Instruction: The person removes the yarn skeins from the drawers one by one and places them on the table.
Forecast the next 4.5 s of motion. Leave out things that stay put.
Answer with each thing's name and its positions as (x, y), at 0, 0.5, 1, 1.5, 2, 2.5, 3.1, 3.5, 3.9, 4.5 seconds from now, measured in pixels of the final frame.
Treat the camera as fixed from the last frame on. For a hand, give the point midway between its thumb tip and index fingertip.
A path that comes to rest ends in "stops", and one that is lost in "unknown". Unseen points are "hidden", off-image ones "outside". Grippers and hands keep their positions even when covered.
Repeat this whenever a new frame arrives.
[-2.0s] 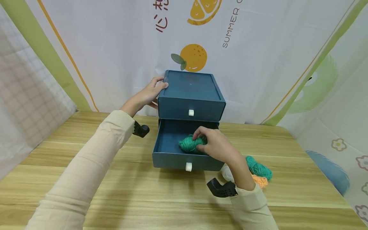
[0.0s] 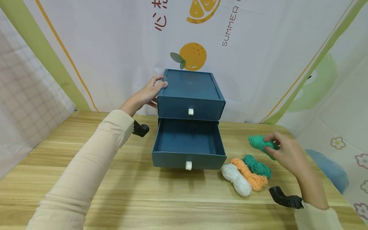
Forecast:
green yarn skein: (262, 144) (263, 155) (261, 157) (264, 158) stops
right hand: (263, 145) (263, 154) (261, 158) (263, 155) (262, 142) (233, 149) (188, 170) (183, 171) stops

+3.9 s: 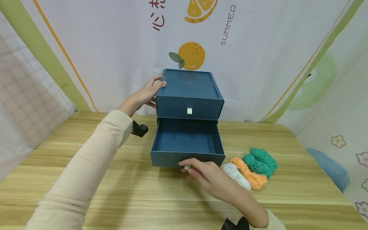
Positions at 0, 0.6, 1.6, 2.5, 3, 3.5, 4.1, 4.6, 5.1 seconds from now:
blue drawer with white knob: (187, 148) (187, 147) (187, 139) (188, 128) stops
right hand: (180, 169) (179, 170) (178, 153) (180, 133) (180, 132) (178, 136) (178, 147) (178, 149) (178, 155)

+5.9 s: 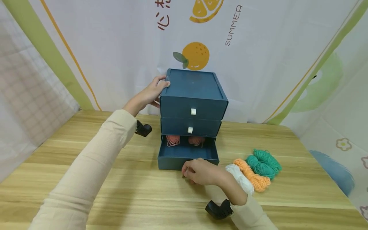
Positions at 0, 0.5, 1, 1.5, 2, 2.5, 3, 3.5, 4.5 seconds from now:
blue drawer with white knob: (189, 155) (186, 164) (187, 171) stops
pale pink yarn skein: (196, 141) (196, 141) (196, 141) (196, 141) (197, 151) (191, 154) (191, 159) (203, 147) (266, 144)
right hand: (180, 176) (178, 198) (179, 215) (183, 171) (189, 159) (187, 166) (190, 165) (204, 152) (266, 145)

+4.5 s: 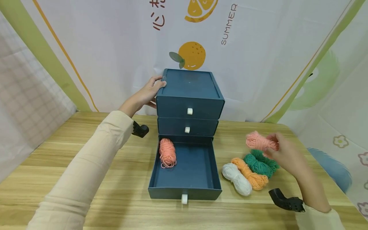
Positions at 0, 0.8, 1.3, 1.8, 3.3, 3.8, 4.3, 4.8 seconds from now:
pale pink yarn skein: (262, 142) (278, 153) (276, 153) stops
bright coral yarn skein: (167, 153) (167, 153) (167, 153) (167, 153) (167, 153) (167, 153) (166, 153) (168, 163)
right hand: (263, 144) (280, 153) (277, 152) (277, 150) (179, 152) (161, 157) (160, 161) (167, 169)

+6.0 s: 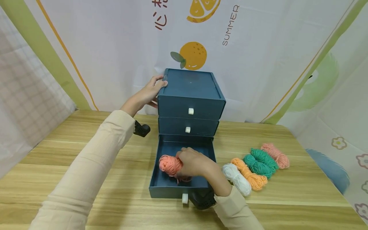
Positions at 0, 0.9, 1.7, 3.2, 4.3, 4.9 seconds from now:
bright coral yarn skein: (175, 167) (209, 153) (261, 140) (288, 152) (285, 150) (285, 150)
right hand: (173, 170) (207, 157) (258, 143) (293, 152) (292, 148) (288, 132)

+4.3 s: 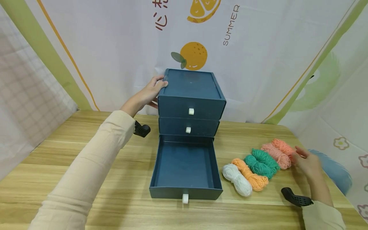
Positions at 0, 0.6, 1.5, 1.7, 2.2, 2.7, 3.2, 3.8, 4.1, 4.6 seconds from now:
right hand: (293, 149) (289, 133) (224, 158) (205, 179) (181, 213) (181, 214) (180, 209) (180, 207) (179, 204) (177, 197)

